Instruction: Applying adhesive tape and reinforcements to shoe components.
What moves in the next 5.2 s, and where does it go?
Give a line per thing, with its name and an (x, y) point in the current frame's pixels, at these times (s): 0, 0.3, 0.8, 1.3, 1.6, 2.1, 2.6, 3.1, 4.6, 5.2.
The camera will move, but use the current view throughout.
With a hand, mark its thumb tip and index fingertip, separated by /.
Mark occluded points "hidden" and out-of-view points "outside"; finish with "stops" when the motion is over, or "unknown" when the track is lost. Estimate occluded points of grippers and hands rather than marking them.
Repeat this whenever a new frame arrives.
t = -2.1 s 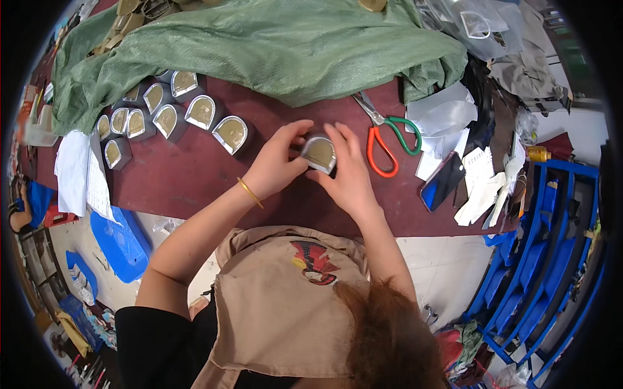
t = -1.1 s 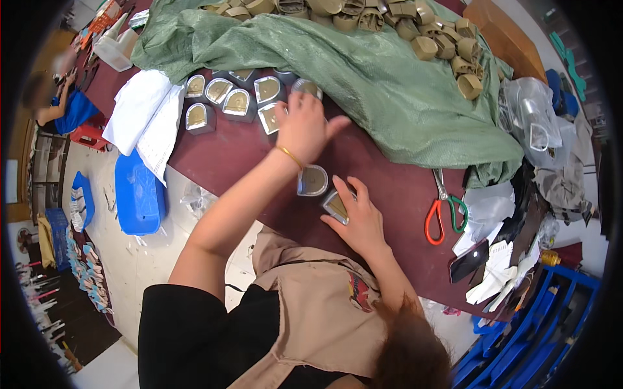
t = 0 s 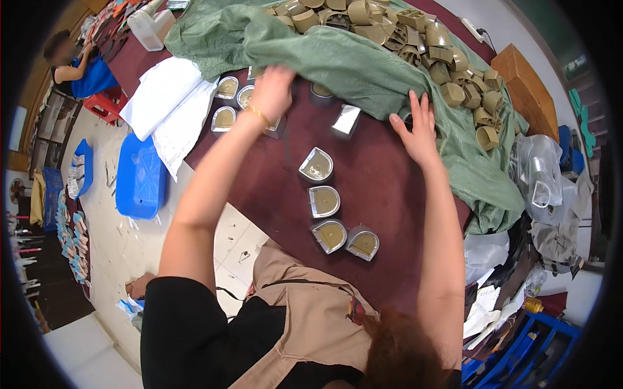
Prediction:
silver-wrapped heel block: (346, 121) (346, 121) (346, 121) (381, 188) (377, 189) (416, 224) (419, 229) (421, 231) (424, 227) (423, 234)
silver-wrapped heel block: (407, 119) (419, 125) (422, 127) (427, 128) (416, 140) (384, 190) stops
red and green scissors: (456, 252) (456, 252) (456, 252) (456, 252) (456, 252) (444, 242) (490, 263) (463, 250) (453, 238) (448, 231)
green woven sack: (355, 68) (355, 67) (359, 58) (402, 102) stops
left hand: (286, 82)/(294, 68) (304, 97)/(302, 68) (337, 86)/(325, 62) (376, 194)/(404, 170) (361, 207)/(390, 168) (402, 237)/(430, 212) (407, 240)/(431, 216) (407, 241)/(432, 218) (408, 240)/(431, 215) (391, 230)/(402, 213)
right hand: (392, 118)/(412, 93) (408, 135)/(433, 112) (411, 135)/(437, 117) (420, 131)/(441, 122) (404, 151)/(427, 124) (428, 255)/(446, 253) (484, 300)/(476, 261) (452, 287)/(454, 244) (457, 275)/(447, 242) (355, 258)/(383, 229)

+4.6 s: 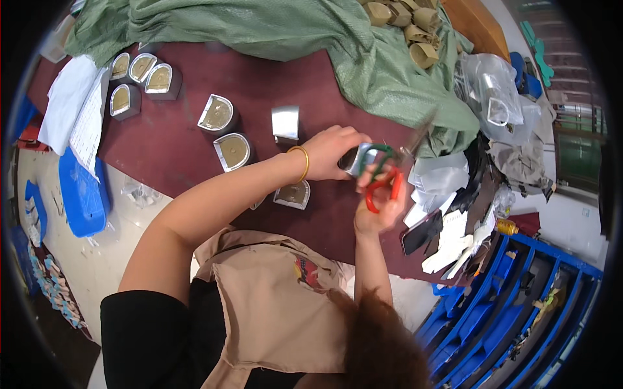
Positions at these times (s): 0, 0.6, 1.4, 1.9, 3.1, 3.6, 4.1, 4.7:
silver-wrapped heel block: (257, 202) (257, 202) (257, 202) (257, 202) (257, 202) (297, 181) hidden hidden
silver-wrapped heel block: (233, 152) (233, 152) (238, 157) (249, 178) (249, 178) (255, 172) hidden hidden
silver-wrapped heel block: (217, 114) (217, 114) (226, 117) (294, 141) (294, 141) (294, 141) hidden hidden
silver-wrapped heel block: (358, 159) (358, 168) (356, 182) (356, 182) (356, 182) (362, 180) hidden hidden
silver-wrapped heel block: (285, 124) (285, 124) (324, 131) (351, 139) (351, 139) (351, 139) hidden hidden
silver-wrapped heel block: (142, 68) (142, 68) (142, 68) (142, 68) (156, 74) (166, 85) hidden hidden
silver-wrapped heel block: hidden hidden hidden (195, 18) (260, 29) (260, 29) hidden hidden
green woven sack: (297, 21) (297, 21) (297, 21) outside outside outside outside (317, 36)
left hand: (345, 178)/(366, 145) (315, 171)/(323, 148) (244, 148)/(220, 112) (206, 29)/(206, 21) (141, 76)/(119, 67) (283, 221)/(303, 193) (191, 84)/(197, 65) (320, 30)/(323, 20)
right hand: (411, 210)/(390, 173) (286, 211)/(308, 171) (258, 118)/(263, 112) outside (328, 31)/(344, 18) (360, 198)/(391, 163) (204, 85)/(235, 46) (264, 87)/(256, 78)

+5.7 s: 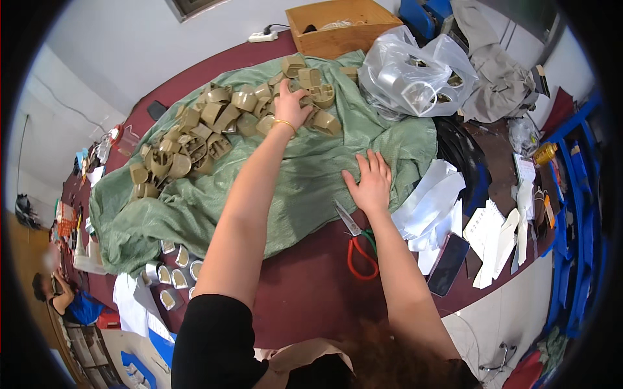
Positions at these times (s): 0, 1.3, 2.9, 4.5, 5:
tan plastic heel block: hidden (267, 126) (334, 275) (323, 316) (323, 316)
tan plastic heel block: (326, 123) (326, 123) (318, 127) (313, 244) (313, 244)
tan plastic heel block: hidden hidden hidden (278, 111) (201, 103)
left hand: (309, 111)/(309, 94) (283, 202)/(273, 178) (325, 135)/(315, 112) (282, 128)/(278, 103) (217, 116)/(194, 96)

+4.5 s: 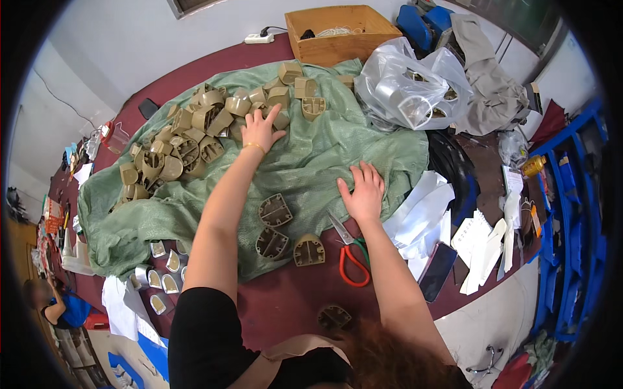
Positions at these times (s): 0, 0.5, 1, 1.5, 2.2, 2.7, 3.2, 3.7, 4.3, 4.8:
tan plastic heel block: (334, 318) (334, 318) (334, 318) (334, 318) (334, 318) (334, 318) (322, 304) (315, 314) (324, 313) (313, 326)
tan plastic heel block: (277, 118) (204, 107) (292, 304) (278, 311) stops
tan plastic heel block: hidden (212, 136) (271, 279) (265, 283) (260, 293) stops
silver adhesive strip: hidden hidden hidden hidden (433, 222) (380, 306) (477, 324) (446, 319) (362, 342) (350, 332)
left hand: (279, 133)/(277, 109) (218, 121)/(195, 98) (299, 306)/(304, 278) (280, 286)/(250, 257) (313, 301)/(310, 288) (390, 287)/(390, 284) (328, 310)/(329, 288) (306, 333)/(315, 269) (301, 303)/(313, 272) (285, 336)/(319, 284)
right hand: (341, 181)/(354, 167) (345, 182)/(358, 168) (347, 243)/(356, 210) (366, 274)/(361, 261) (443, 222)/(442, 224) (397, 284)/(395, 278) (521, 331)/(506, 327) (494, 306)/(471, 299) (371, 335)/(377, 327) (344, 321)/(355, 318)

